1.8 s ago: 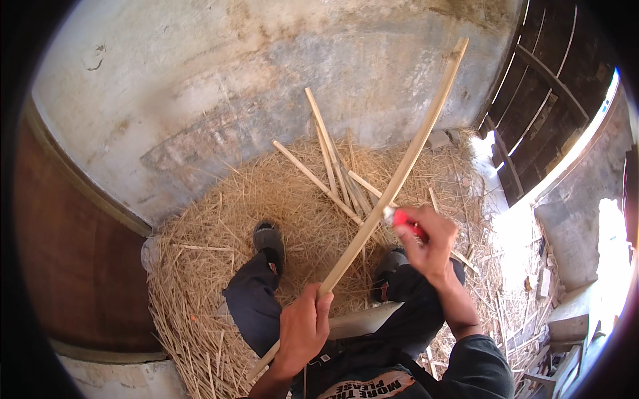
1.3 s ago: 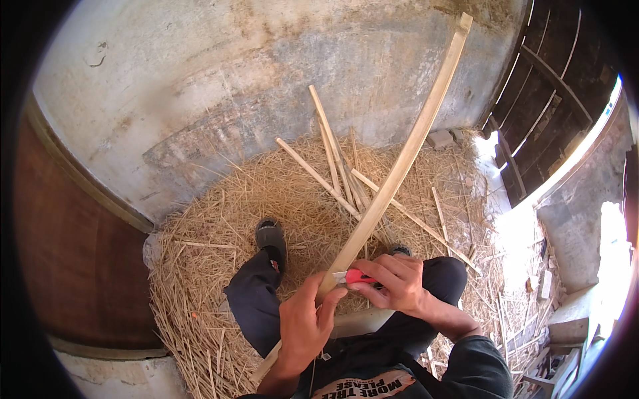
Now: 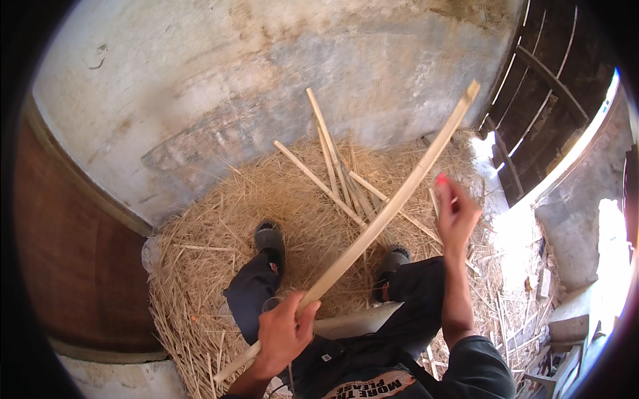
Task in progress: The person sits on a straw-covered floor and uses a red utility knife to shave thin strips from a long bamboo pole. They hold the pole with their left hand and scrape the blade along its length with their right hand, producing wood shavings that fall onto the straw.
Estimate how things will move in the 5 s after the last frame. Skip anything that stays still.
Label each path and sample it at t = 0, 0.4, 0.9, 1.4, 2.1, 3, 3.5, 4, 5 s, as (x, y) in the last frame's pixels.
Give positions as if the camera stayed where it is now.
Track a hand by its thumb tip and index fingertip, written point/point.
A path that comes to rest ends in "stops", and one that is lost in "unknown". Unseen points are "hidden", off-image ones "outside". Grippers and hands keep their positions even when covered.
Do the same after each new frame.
long bamboo strip: (370, 234) (294, 184) (249, 158) (379, 234) (374, 230) (381, 218) (375, 193) (375, 202) (368, 223)
red utility knife: (445, 191) (441, 196) (433, 215) (427, 223) (412, 213) (431, 206) (369, 271) (361, 274) (387, 239)
left hand: (318, 305)/(307, 297) (253, 276)/(245, 277) (180, 263)/(178, 261) (282, 330)/(279, 319) (290, 345)/(285, 315) (305, 300)/(313, 311) (322, 284)/(326, 271) (333, 287)/(329, 269) (329, 302)/(327, 289)
right hand: (431, 191)/(434, 185) (431, 194)/(434, 186) (421, 215)/(426, 201) (398, 223)/(392, 203) (383, 222)/(383, 216) (420, 203)/(408, 192) (355, 281)/(361, 259) (349, 281)/(356, 261) (378, 242)/(384, 225)

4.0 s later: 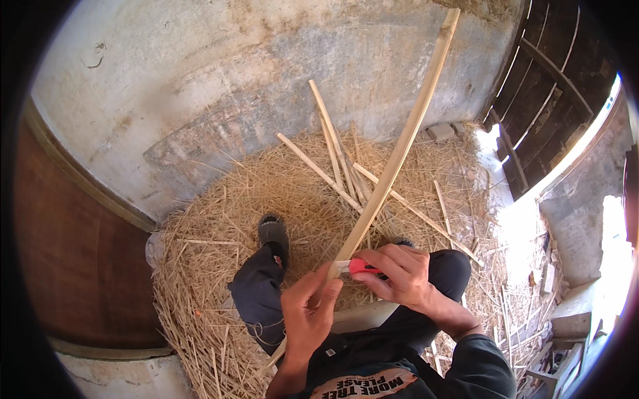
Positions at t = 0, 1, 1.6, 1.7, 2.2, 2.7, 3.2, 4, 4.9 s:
long bamboo strip: (380, 194) (373, 215) (373, 230) (371, 244) (346, 240) (354, 214) (375, 208) (375, 212) (376, 217)
red utility knife: (365, 267) (392, 232) (427, 178) (436, 161) (477, 151) (450, 178) (369, 268) (378, 255) (384, 256)
left hand: (337, 281)/(333, 262) (333, 295)/(331, 282) (327, 317)/(324, 307) (325, 321)/(325, 310) (306, 335)/(306, 324) (311, 301)/(307, 291) (331, 292)/(322, 277) (333, 294)/(321, 280) (327, 303)/(317, 289)
right hand: (354, 275)/(360, 254) (383, 234)/(389, 217) (419, 174)/(422, 164) (424, 163)/(427, 154) (469, 150)/(470, 150) (440, 180)/(441, 170) (356, 277)/(362, 256) (365, 262)/(373, 245) (369, 263)/(377, 245)

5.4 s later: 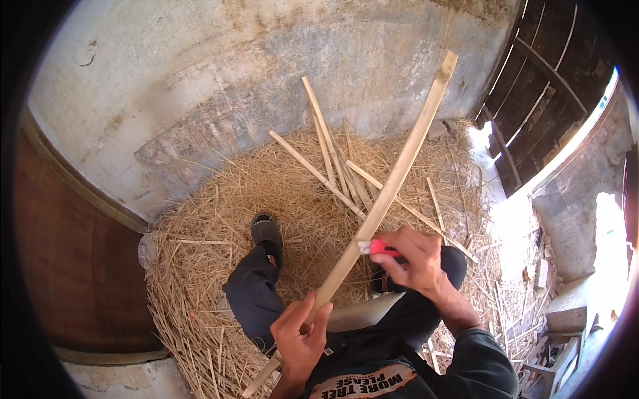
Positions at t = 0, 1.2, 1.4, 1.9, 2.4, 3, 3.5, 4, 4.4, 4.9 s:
long bamboo strip: (373, 220) (373, 229) (369, 235) (365, 247) (364, 238) (367, 210) (367, 208) (365, 215) (361, 224) (368, 249)
red utility knife: (386, 249) (417, 203) (420, 193) (428, 163) (439, 181) (374, 262) (368, 262) (383, 243) (391, 227) (433, 162)
left hand: (326, 306)/(315, 292) (327, 315)/(315, 302) (325, 320)/(314, 308) (322, 332)/(315, 319) (314, 325)/(308, 316) (327, 300)/(321, 289) (328, 299)/(318, 287) (327, 306)/(315, 294) (328, 310)/(319, 298) (327, 329)/(320, 318)
right hand: (369, 258)/(377, 240) (404, 203)/(410, 192) (408, 193)/(413, 183) (418, 161)/(423, 154) (451, 155)/(430, 166) (359, 271)/(365, 253) (357, 270)/(362, 254) (367, 250)/(374, 233) (377, 233)/(384, 217) (416, 166)/(422, 160)

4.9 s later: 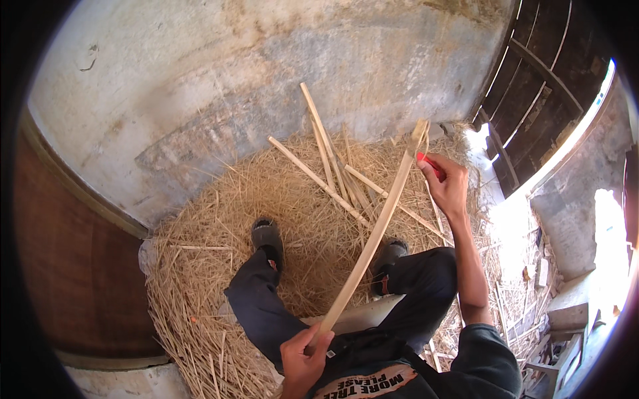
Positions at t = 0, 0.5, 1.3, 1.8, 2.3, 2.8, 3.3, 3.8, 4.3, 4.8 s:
long bamboo strip: (368, 251) (370, 248) (362, 207) (360, 206) (357, 206) (363, 230) (364, 242) (355, 234) (359, 213) (363, 200)
red utility knife: (430, 165) (429, 172) (365, 270) (354, 277) (365, 259) (401, 200) (415, 160) (414, 170) (398, 197) (394, 196)
left hand: (329, 331)/(322, 320) (328, 334)/(323, 324) (327, 299)/(332, 283) (330, 293)/(321, 279) (328, 297)/(320, 285) (330, 315)/(322, 303) (330, 329)/(325, 318) (303, 320)/(317, 323) (311, 306)/(320, 316) (310, 305)/(315, 317)
right hand: (414, 170)/(420, 164) (429, 160)/(414, 171) (353, 279)/(359, 261) (346, 286)/(349, 267) (353, 265)/(359, 248) (381, 210)/(385, 199) (405, 160)/(409, 153) (410, 154)/(397, 168) (377, 206)/(371, 188) (381, 208)/(378, 192)

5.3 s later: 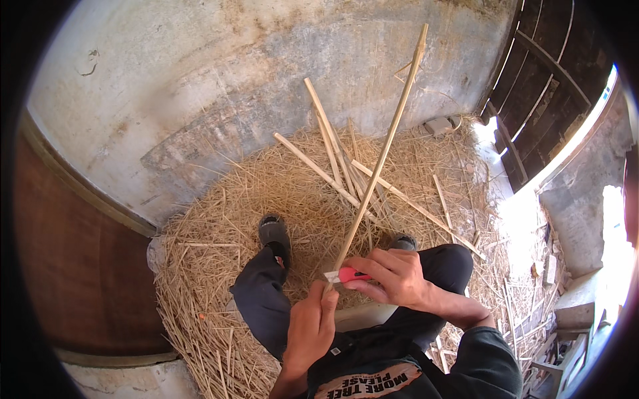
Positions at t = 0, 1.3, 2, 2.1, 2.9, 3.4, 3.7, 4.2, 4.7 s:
long bamboo strip: (368, 192) (370, 222) (376, 225) (377, 224) (382, 184) (387, 172) (376, 164) (374, 157) (376, 158)
red utility knife: (355, 275) (416, 169) (445, 143) (448, 142) (414, 179) (417, 173) (370, 255) (358, 271) (367, 250)
left hand: (332, 289)/(330, 298) (333, 311)/(329, 322) (329, 319)/(329, 311) (325, 317)/(329, 307) (339, 313)/(341, 291) (331, 307)/(336, 310) (331, 291)/(331, 291) (334, 287)/(327, 283) (335, 293)/(326, 287)
right hand: (350, 284)/(350, 260) (404, 170)/(407, 158) (443, 123)/(428, 137) (445, 123)/(430, 137) (393, 169)/(388, 177) (414, 164)/(402, 157) (362, 262)/(363, 239) (350, 281)/(352, 256) (359, 259)/(364, 238)

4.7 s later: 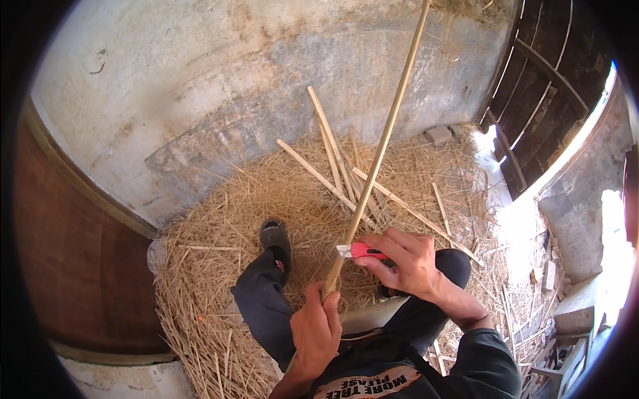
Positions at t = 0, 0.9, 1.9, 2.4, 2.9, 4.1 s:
long bamboo strip: (376, 164) (377, 186) (393, 218) (364, 184) (378, 164) (377, 191)
red utility knife: (367, 251) (398, 199) (450, 127) (401, 213) (366, 275) (398, 213)
left hand: (335, 293)/(327, 288) (333, 309)/(324, 306) (331, 335)/(324, 329) (325, 302)/(314, 296) (342, 296)/(329, 289) (337, 317)/(326, 312)
right hand: (360, 260)/(364, 239) (389, 196)/(394, 182) (448, 119)/(441, 123) (395, 215)/(391, 205) (356, 284)/(358, 262) (375, 229)/(382, 213)

